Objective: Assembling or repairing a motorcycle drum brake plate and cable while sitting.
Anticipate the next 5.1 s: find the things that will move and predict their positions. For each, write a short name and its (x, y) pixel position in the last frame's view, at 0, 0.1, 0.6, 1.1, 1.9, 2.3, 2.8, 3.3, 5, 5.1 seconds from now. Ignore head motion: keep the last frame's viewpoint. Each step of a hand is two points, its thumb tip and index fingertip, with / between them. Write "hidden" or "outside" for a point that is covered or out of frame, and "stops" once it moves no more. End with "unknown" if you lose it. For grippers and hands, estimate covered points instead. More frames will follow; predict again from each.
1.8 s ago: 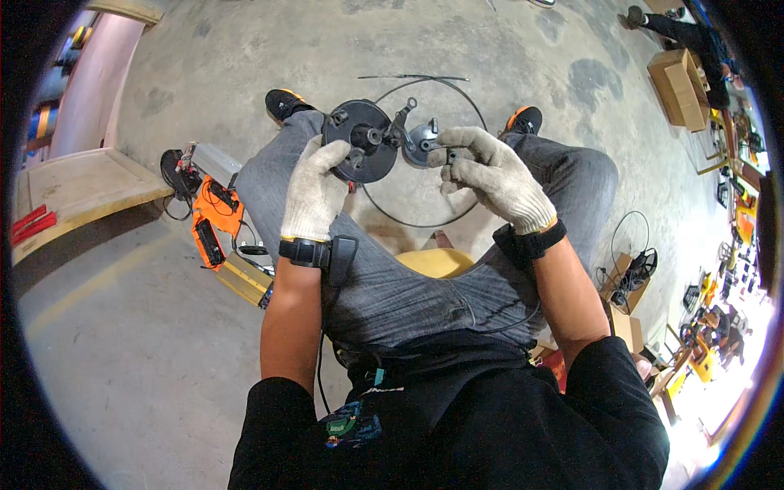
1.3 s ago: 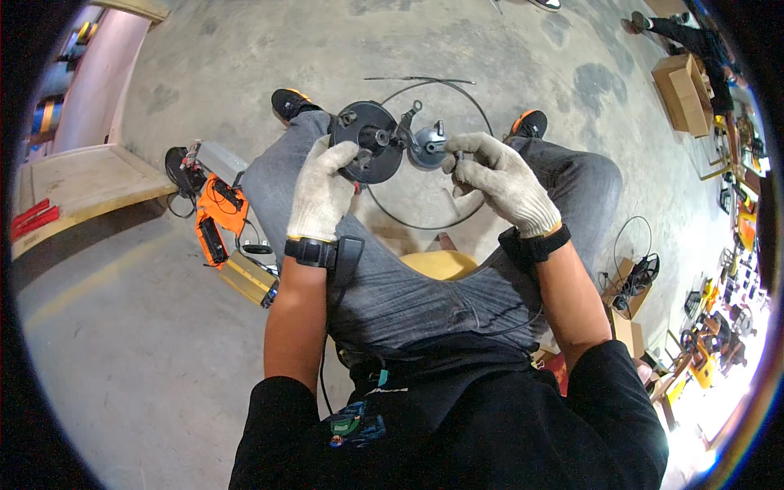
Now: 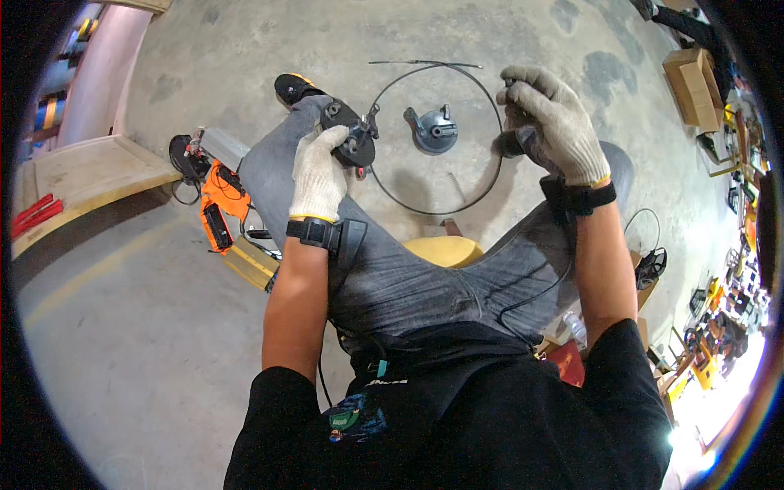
black drum brake plate with lever arm: (350, 132) (351, 130) (388, 122) (395, 156) (406, 173) (409, 168) (310, 38) (285, 202) (287, 211) (287, 211)
left hand: (343, 126)/(347, 117) (344, 124)/(349, 121) (404, 137)/(383, 132) (422, 174)/(413, 159) (407, 182)/(386, 193) (404, 175)/(391, 177) (291, 14)/(297, 27) (281, 212)/(281, 218) (285, 239)/(283, 238) (278, 233)/(274, 231)
right hand: (519, 88)/(505, 81) (517, 67)/(502, 63) (490, 104)/(489, 103) (487, 141)/(484, 133) (473, 142)/(468, 135) (474, 143)/(468, 134) (468, 98)/(463, 98) (470, 127)/(470, 132) (548, 127)/(529, 91) (567, 131)/(548, 93)

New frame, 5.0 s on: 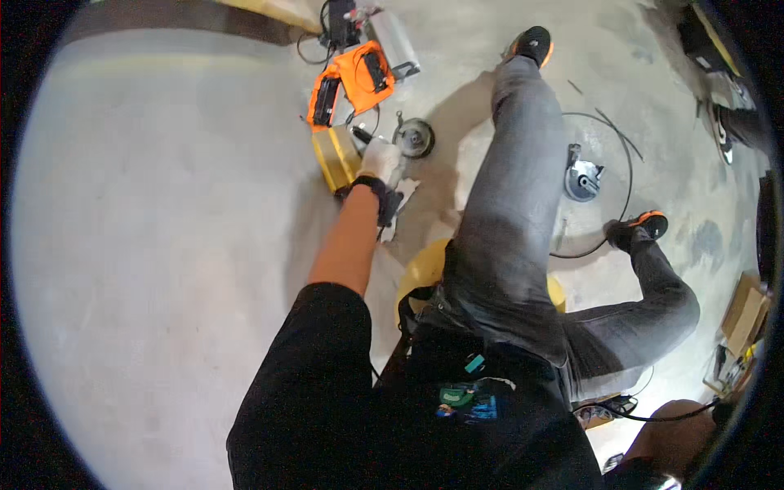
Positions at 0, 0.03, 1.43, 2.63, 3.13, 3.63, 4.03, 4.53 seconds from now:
left hand: (397, 161)/(395, 158) (398, 152)/(396, 148) (368, 247)/(300, 143) (340, 201)/(282, 39) unknown
right hand: (714, 306)/(722, 278) (718, 316)/(726, 288) (703, 401)/(716, 385) (708, 370)/(719, 355) (734, 281)/(739, 260) (668, 210)/(653, 196) (626, 173)/(605, 181) (598, 209)/(591, 218)

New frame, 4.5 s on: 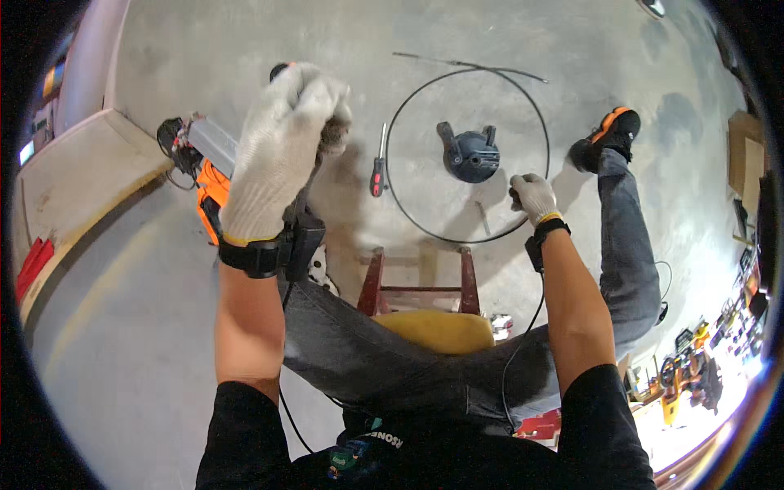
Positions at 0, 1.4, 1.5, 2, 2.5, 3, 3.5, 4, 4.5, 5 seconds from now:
long black brake cable: (463, 241) (463, 241) (463, 241) (470, 247) (466, 245) (466, 246) (482, 244) (481, 325) (427, 401) (432, 393)
left hand: (336, 88)/(341, 98) (296, 78)/(305, 103) (314, 88)/(319, 105) (355, 135)/(362, 123) (378, 162)/(374, 162) (408, 178)/(405, 179) (404, 95)/(419, 100) (521, 190)/(520, 197) (293, 405)/(330, 351) (384, 423)/(408, 384)
right hand: (512, 173)/(511, 181) (503, 146)/(510, 146) (526, 142)/(536, 141) (538, 158)/(546, 157) (529, 149)/(542, 145) (527, 150)/(535, 145) (517, 165)/(512, 169) (527, 212)/(528, 202) (525, 331)/(524, 319) (516, 365)/(514, 356)

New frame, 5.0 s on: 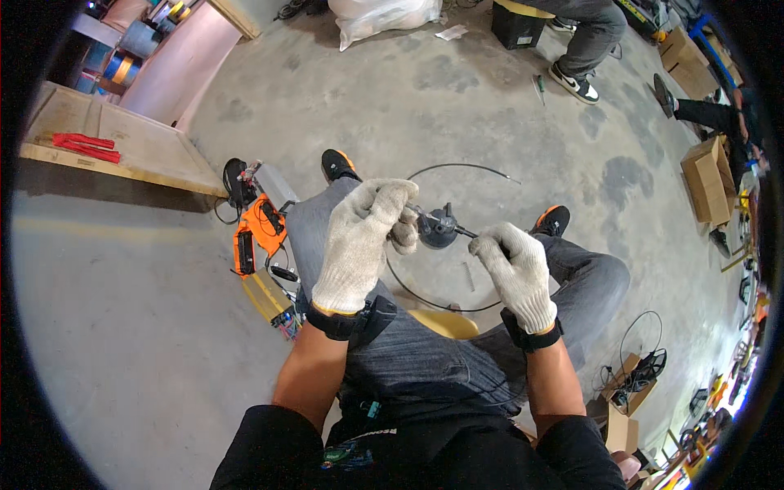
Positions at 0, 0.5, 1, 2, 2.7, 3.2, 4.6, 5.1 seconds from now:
left hand: (398, 186)/(410, 191) (396, 205)/(406, 207) (401, 208)/(415, 213) (412, 225)/(422, 225) (408, 244)/(413, 221) (398, 235)/(407, 227) (410, 229)/(418, 225) (377, 216)/(383, 216)
right hand: (481, 241)/(480, 246) (463, 257)/(460, 254) (471, 258)/(470, 257) (467, 265)/(467, 253) stops

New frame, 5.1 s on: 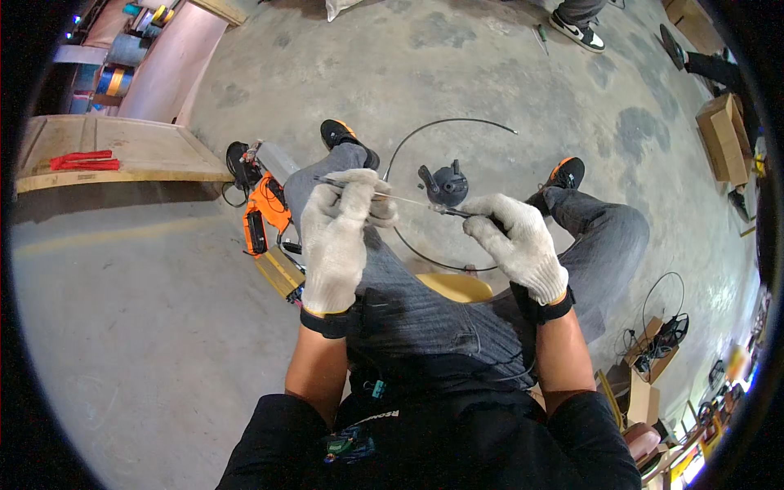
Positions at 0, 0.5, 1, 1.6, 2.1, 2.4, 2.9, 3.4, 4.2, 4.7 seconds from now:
long black brake cable: (418, 254) (417, 251) (430, 240) (432, 236) (430, 235) (429, 236) (428, 235) (425, 235) (422, 221) (421, 221)
left hand: (361, 176)/(370, 176) (357, 179)/(367, 181) (328, 170)/(339, 170) (339, 175)/(349, 173) (337, 166)/(350, 165) (332, 163)/(346, 162) (323, 166)/(337, 164) (313, 165)/(323, 164) (371, 168)/(379, 175) (418, 190)/(420, 190)
right hand: (471, 228)/(470, 214) (472, 223)/(470, 211) (467, 221)/(463, 210) (467, 217)/(465, 208) (465, 218)/(463, 210) (471, 214)/(469, 208) (468, 216)/(466, 209) (472, 217)/(468, 210) (488, 218)/(485, 207) (505, 221)/(505, 217)

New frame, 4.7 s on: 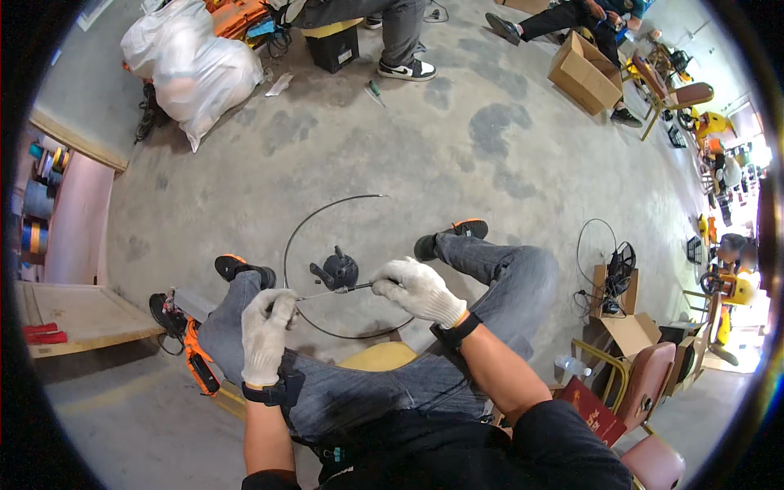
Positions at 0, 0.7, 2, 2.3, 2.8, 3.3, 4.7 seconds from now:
long black brake cable: (309, 322) (322, 335) (313, 322) (316, 324) (317, 324) (294, 288) (310, 316)
left hand: (295, 299)/(298, 297) (308, 306)/(311, 310) (285, 287)/(287, 293) (290, 288)/(292, 296) (294, 289)/(294, 296) (307, 299)/(306, 303) (296, 295)/(300, 300)
right hand: (380, 289)/(379, 285) (373, 294)/(371, 289) (369, 285)/(367, 281) (366, 288)/(364, 283) (366, 285)/(365, 280) (363, 297)/(362, 292) (369, 289)/(370, 285)

